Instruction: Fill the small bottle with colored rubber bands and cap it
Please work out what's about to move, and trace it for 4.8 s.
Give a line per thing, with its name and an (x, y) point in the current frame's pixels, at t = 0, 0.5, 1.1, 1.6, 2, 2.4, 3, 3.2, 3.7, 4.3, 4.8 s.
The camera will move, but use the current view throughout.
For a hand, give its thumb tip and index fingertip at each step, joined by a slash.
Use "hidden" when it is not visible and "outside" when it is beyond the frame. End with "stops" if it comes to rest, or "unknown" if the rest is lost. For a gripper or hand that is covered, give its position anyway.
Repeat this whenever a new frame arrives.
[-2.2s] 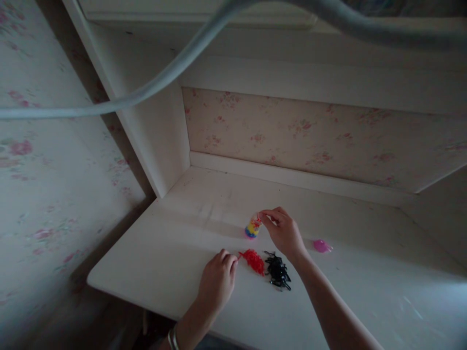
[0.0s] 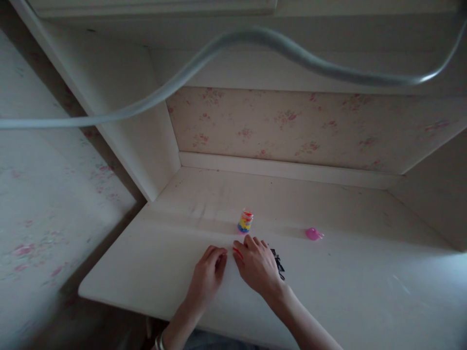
red rubber band: (236, 251) (235, 239) (246, 212) hidden hidden hidden hidden hidden hidden hidden hidden
red rubber band: hidden hidden hidden hidden (240, 251) (240, 249) (246, 213) (250, 211) hidden hidden hidden
left hand: (224, 256)/(230, 254) (225, 258)/(230, 257) (225, 259)/(230, 259) (235, 259)/(238, 255) (239, 259)/(241, 259) (239, 255)/(240, 258) (242, 215)/(242, 216) (246, 210)/(246, 210) (238, 218)/(239, 218) (231, 256)/(235, 258) (230, 260)/(235, 263)
right hand: (239, 251)/(238, 250) (238, 239)/(233, 240) (251, 210)/(249, 206) (272, 253)/(267, 250) (270, 281)/(263, 276) (272, 278)/(264, 275) (273, 277)/(265, 275) (274, 276)/(265, 275) (272, 277)/(262, 274) (259, 264)/(256, 266) (260, 255)/(255, 259)

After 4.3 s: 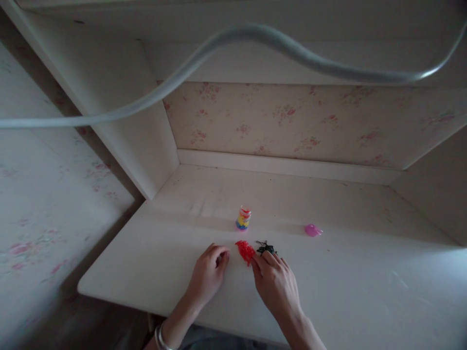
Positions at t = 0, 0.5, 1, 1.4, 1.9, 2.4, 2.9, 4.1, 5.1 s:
red rubber band: hidden (250, 252) (253, 217) (243, 209) hidden hidden hidden hidden hidden
red rubber band: hidden hidden hidden hidden hidden (230, 258) (240, 213) hidden hidden
red rubber band: hidden hidden hidden hidden hidden hidden (254, 258) (251, 209) hidden
red rubber band: hidden hidden hidden hidden hidden (232, 267) (232, 267) (233, 267) (229, 243)
left hand: (227, 253)/(231, 255) (226, 257)/(232, 259) (234, 267)/(237, 267) (232, 264)/(235, 265) (232, 262)/(233, 265) (229, 254)/(231, 258) (238, 211)/(237, 215) (227, 264)/(232, 259) (227, 245)/(229, 248)
right hand: (256, 261)/(253, 263) (256, 252)/(252, 256) (261, 219)/(258, 222) (248, 209)/(246, 212) (261, 232)/(258, 236) (258, 267)/(256, 267) (259, 263)/(257, 267) (260, 210)/(255, 212) (257, 235)/(252, 238)

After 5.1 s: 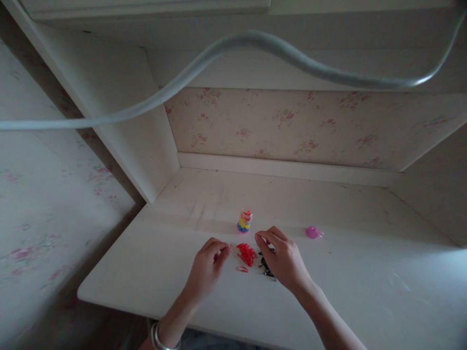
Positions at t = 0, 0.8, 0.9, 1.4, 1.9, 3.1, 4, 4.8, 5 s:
red rubber band: (231, 246) (248, 209) (249, 210) hidden hidden hidden hidden hidden hidden
red rubber band: (242, 269) (248, 251) (249, 248) (253, 235) (246, 210) hidden hidden hidden hidden
red rubber band: hidden hidden hidden hidden hidden (247, 260) (249, 209) hidden hidden
left hand: (229, 248)/(232, 251) (244, 209)/(247, 208) (244, 209)/(248, 207) (232, 233)/(236, 232) (233, 263)/(239, 265) (245, 263)/(248, 266) (243, 211)/(246, 210) (229, 246)/(232, 243) (228, 258)/(233, 255)
right hand: (260, 237)/(255, 240) (245, 270)/(244, 273) (245, 269)/(243, 273) (260, 239)/(254, 239) (249, 209)/(245, 209) (272, 288)/(265, 285) (271, 288)/(266, 290) (254, 268)/(251, 266) (253, 262)/(251, 264)

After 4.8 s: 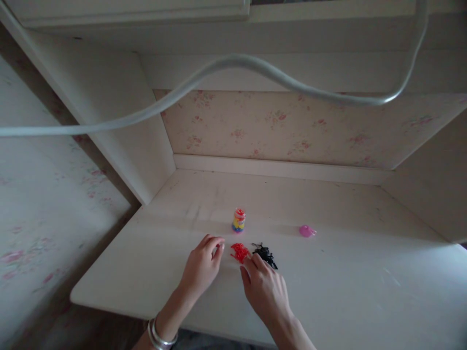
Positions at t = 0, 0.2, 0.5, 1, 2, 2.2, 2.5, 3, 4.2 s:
red rubber band: hidden hidden (239, 256) (245, 215) hidden hidden hidden hidden hidden
red rubber band: hidden hidden hidden hidden hidden hidden (232, 251) (235, 216) hidden
left hand: (222, 246)/(225, 243) (221, 258)/(226, 255) (221, 265)/(227, 265) (220, 266)/(226, 266) (228, 259)/(234, 254) (230, 255)/(235, 258) (227, 254)/(231, 258) (231, 219)/(232, 221) (229, 249)/(233, 243)
right hand: (247, 267)/(244, 265) (246, 262)/(244, 263) (244, 259)/(241, 262) (250, 219)/(247, 218) (256, 248)/(251, 247) (255, 272)/(248, 269) (250, 273)/(243, 269) (245, 267)/(238, 262) (257, 222)/(252, 226)

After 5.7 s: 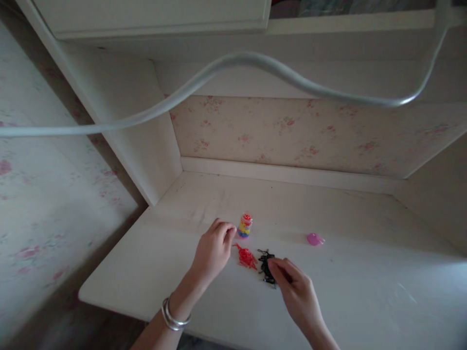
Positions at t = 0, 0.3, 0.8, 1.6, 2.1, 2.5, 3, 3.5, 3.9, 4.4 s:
red rubber band: (237, 230) (247, 215) hidden hidden hidden hidden hidden hidden hidden hidden
red rubber band: hidden hidden hidden (235, 246) (236, 246) (236, 246) (237, 247) (234, 243) (245, 217) hidden
left hand: (233, 230)/(236, 232) (243, 214)/(244, 215) (234, 225)/(237, 226) (230, 251)/(234, 245) (230, 250)/(233, 245) (230, 250)/(234, 245) (230, 250)/(233, 248) (227, 241)/(230, 244) (240, 217)/(241, 218) (235, 220)/(239, 219)
right hand: (271, 265)/(266, 266) (276, 293)/(269, 289) (277, 288)/(269, 286) (262, 232)/(246, 217) (260, 231)/(245, 223) (259, 234)/(252, 232) (255, 228)/(243, 224) (264, 226)/(260, 228) (266, 272)/(261, 279) (262, 270)/(257, 277)

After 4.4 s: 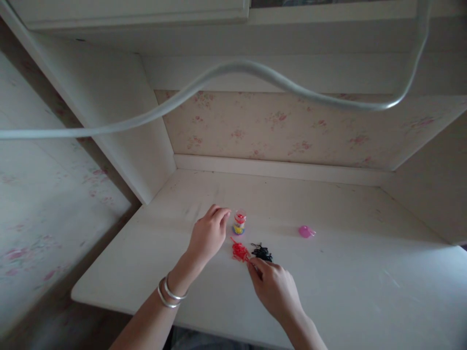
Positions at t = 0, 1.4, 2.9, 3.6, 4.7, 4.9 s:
red rubber band: hidden (241, 252) (244, 213) hidden hidden hidden
red rubber band: hidden hidden (232, 268) (241, 217) hidden hidden
left hand: (227, 216)/(231, 214) (222, 263)/(227, 266) (229, 272)/(232, 277) (238, 213)/(240, 215) (228, 256)/(233, 254) (228, 260)/(232, 259)
right hand: (253, 263)/(250, 270) (244, 257)/(245, 262) (251, 217)/(248, 215) (254, 270)/(248, 266) (251, 262)/(246, 255) (252, 258)/(250, 257)

